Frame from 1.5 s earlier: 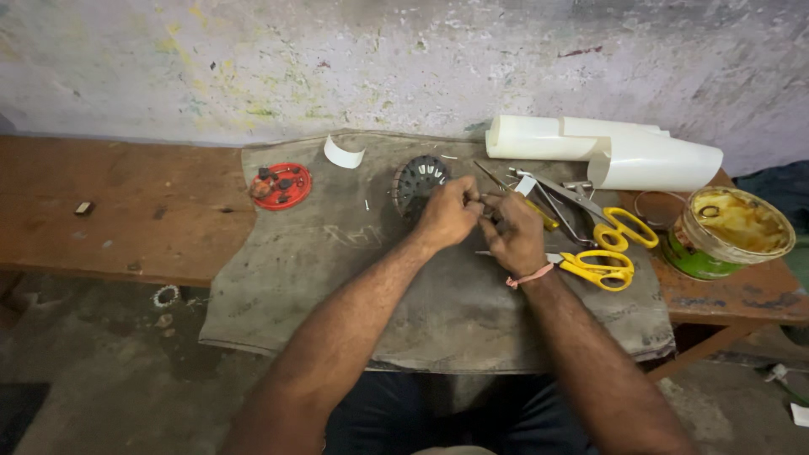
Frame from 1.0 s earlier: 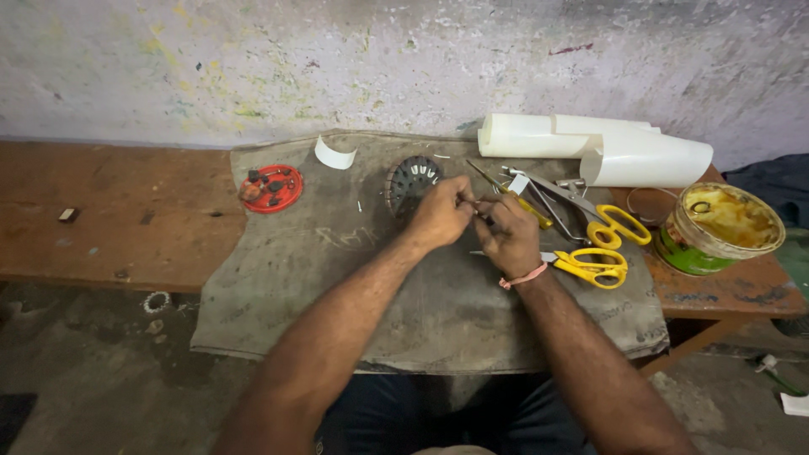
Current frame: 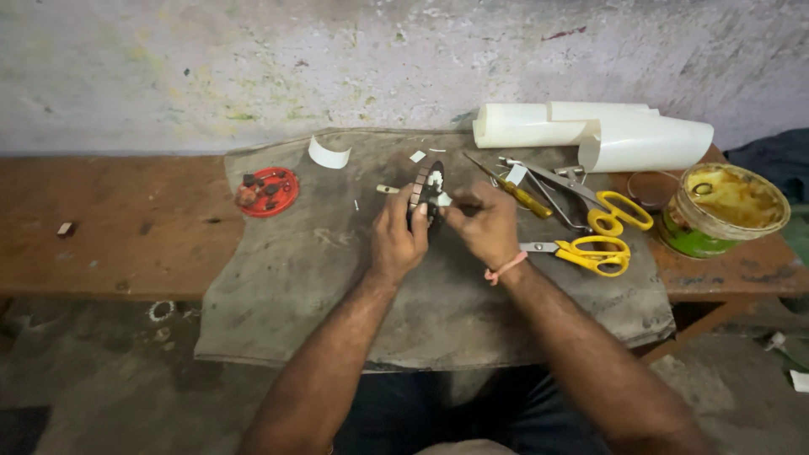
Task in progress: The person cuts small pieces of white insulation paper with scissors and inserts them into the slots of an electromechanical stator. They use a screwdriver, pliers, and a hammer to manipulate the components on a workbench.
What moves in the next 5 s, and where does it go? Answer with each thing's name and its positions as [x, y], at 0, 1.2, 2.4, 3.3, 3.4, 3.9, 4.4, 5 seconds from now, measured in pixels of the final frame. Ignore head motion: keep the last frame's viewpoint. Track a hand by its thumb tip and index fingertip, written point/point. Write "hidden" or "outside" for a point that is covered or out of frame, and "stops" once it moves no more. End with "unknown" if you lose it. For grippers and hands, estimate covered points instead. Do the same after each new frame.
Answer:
right hand: [445, 208]/[453, 197] [435, 195]/[438, 196] [434, 198]/[442, 194] [437, 203]/[437, 197] [437, 201]/[435, 196] [442, 201]/[446, 196] [435, 200]/[441, 197] [447, 196]/[449, 182]

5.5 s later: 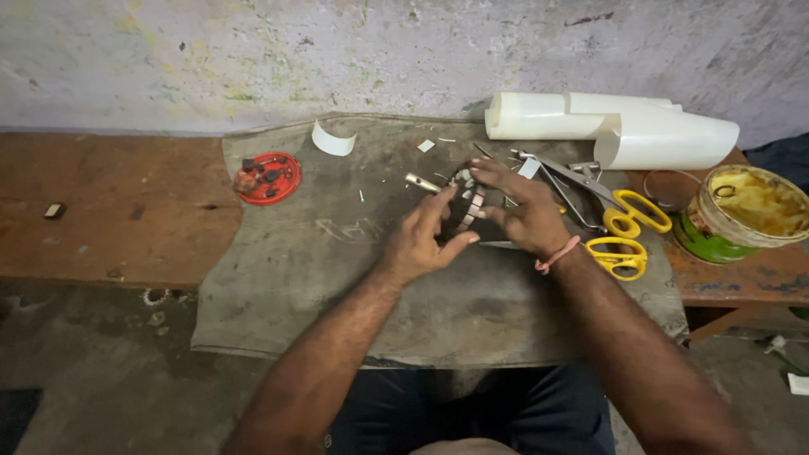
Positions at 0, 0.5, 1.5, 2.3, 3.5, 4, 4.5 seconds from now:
round black slotted stator: [464, 202] [462, 202] [425, 177] [422, 184] [418, 171] stops
left hand: [476, 241]/[453, 186] [475, 240]/[457, 190] [423, 191]/[416, 164] [411, 184]/[413, 171] [400, 173]/[387, 156] stops
right hand: [481, 213]/[475, 171] [479, 210]/[477, 174] [438, 189]/[440, 167] [435, 189]/[429, 164] [472, 192]/[478, 185] [534, 161]/[536, 145] [531, 161]/[536, 149]

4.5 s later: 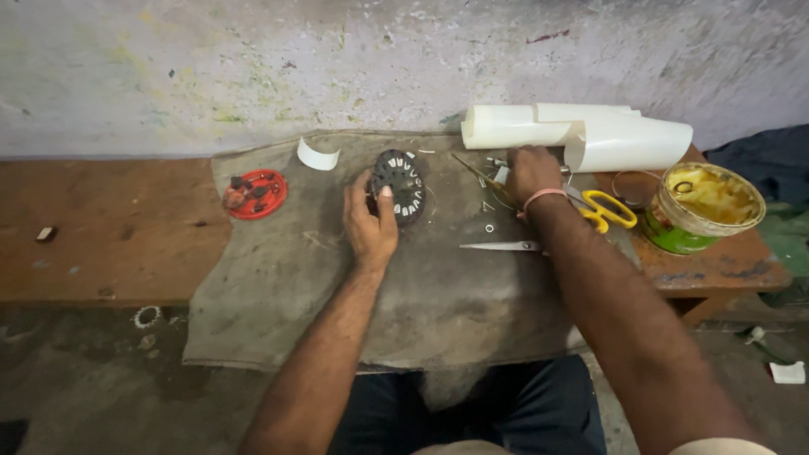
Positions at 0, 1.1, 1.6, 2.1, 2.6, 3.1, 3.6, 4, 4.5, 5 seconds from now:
large yellow-handled scissors: [578, 198] [578, 198] [578, 198] [578, 198] [576, 194] [554, 202] [501, 214] stops
short white insulation paper strip: [502, 174] [497, 171] [479, 182] [469, 188] [470, 195] [470, 183] [461, 115] [465, 126] stops
left hand: [387, 189]/[370, 171] [385, 191]/[366, 170] [432, 224]/[421, 197] [465, 192]/[469, 188] [465, 197]/[470, 188] [465, 181]/[471, 178] [456, 109]/[457, 115] [462, 118]/[462, 121] stops
right hand: [507, 173]/[511, 161] [504, 173]/[491, 164] [497, 179]/[495, 183] [517, 208]/[516, 191] [590, 214]/[588, 192] [559, 236]/[563, 194] [515, 259]/[501, 217] [509, 260]/[501, 217] stops

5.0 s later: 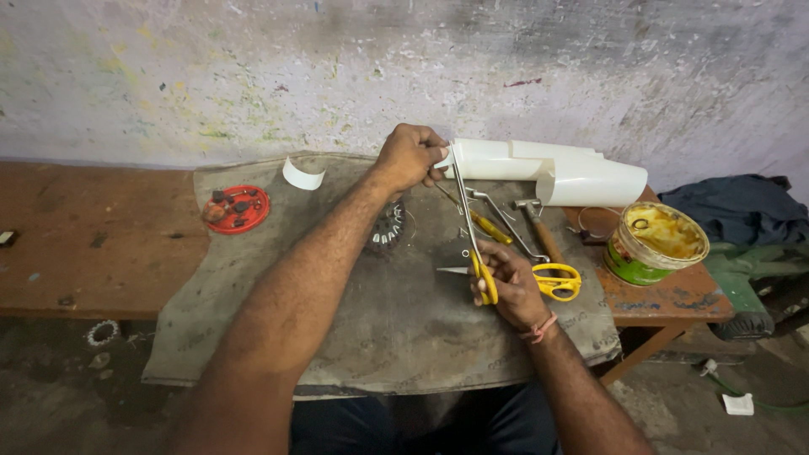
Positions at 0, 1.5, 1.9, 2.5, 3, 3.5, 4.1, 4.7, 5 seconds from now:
large yellow-handled scissors: [474, 244] [477, 244] [477, 244] [478, 245] [495, 241] [515, 239] [530, 229] [522, 230] [522, 230]
smaller yellow-handled scissors: [518, 276] [518, 276] [518, 276] [518, 276] [518, 276] [518, 276] [518, 276] [501, 254] [511, 248]
short white insulation paper strip: [446, 157] [447, 158] [447, 159] [445, 160] [441, 163] [428, 235] [429, 262] [438, 278] [438, 276]
left hand: [443, 151]/[444, 151] [445, 151]/[446, 152] [446, 150]/[447, 151] [443, 151]/[444, 154] [439, 155]/[442, 158] [425, 230]/[423, 224] [422, 260]/[426, 253] [435, 274]/[436, 269] [430, 267]/[431, 259]
right hand: [481, 283]/[473, 245] [482, 283]/[475, 245] [481, 283]/[474, 245] [484, 285]/[477, 248] [499, 274]/[489, 242] [521, 254]/[526, 236] [541, 241]/[539, 240] [502, 260]/[495, 246] [490, 243]/[482, 229]

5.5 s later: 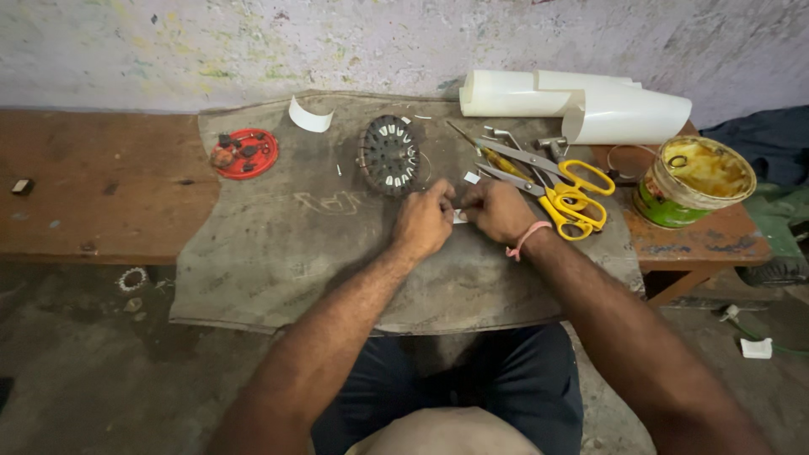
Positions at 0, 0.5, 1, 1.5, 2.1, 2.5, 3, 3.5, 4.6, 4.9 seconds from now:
smaller yellow-handled scissors: [544, 195] [544, 195] [544, 195] [544, 195] [544, 195] [544, 195] [543, 192] [537, 187] [537, 234] [535, 235]
left hand: [449, 209]/[450, 194] [451, 212]/[448, 209] [450, 210]/[453, 210] [449, 213]/[452, 211] [450, 214]/[453, 214] [440, 221]/[454, 217] [453, 226]/[455, 219] [468, 213]/[450, 205] [456, 234]/[453, 224] [456, 232]/[452, 222]
right hand: [465, 216]/[461, 205] [466, 215]/[465, 211] [469, 216]/[470, 214] [472, 216]/[471, 215] [472, 220]/[470, 219] [482, 226]/[470, 221] [520, 187]/[521, 174] [507, 179]/[503, 163] [483, 217]/[480, 211] [485, 217]/[481, 205]

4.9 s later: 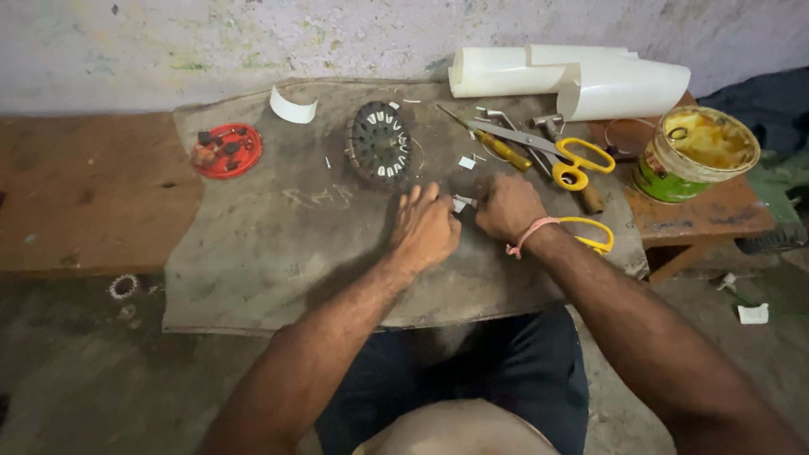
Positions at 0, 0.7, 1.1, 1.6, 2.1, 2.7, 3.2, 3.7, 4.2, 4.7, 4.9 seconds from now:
large yellow-handled scissors: [552, 149] [552, 149] [552, 149] [552, 149] [552, 149] [552, 149] [552, 149] [565, 144] [492, 179] [477, 185] [478, 185]
smaller yellow-handled scissors: [533, 220] [532, 217] [530, 209] [530, 208] [532, 213] [538, 226] [553, 239] stops
short white insulation paper strip: [459, 205] [455, 195] [455, 183] [455, 195] [454, 192] [454, 191] [453, 186] [457, 160] [445, 112] [450, 86] [453, 85]
left hand: [452, 221]/[448, 210] [466, 229]/[448, 197] [472, 218]/[447, 182] [437, 207]/[459, 162] [435, 206]/[447, 179] [438, 194]/[453, 172] [454, 190]/[442, 175] [458, 157]/[457, 148] [448, 113]/[443, 97] [450, 88]/[445, 74] [453, 86]/[449, 74]
right hand: [482, 203]/[476, 190] [487, 182]/[484, 172] [471, 205]/[459, 187] [481, 208]/[460, 193] [485, 222]/[463, 199] [485, 228]/[463, 209] [521, 187]/[520, 172] [581, 166]/[579, 134] [503, 226]/[485, 179] [485, 232]/[475, 183] [486, 232]/[475, 183]

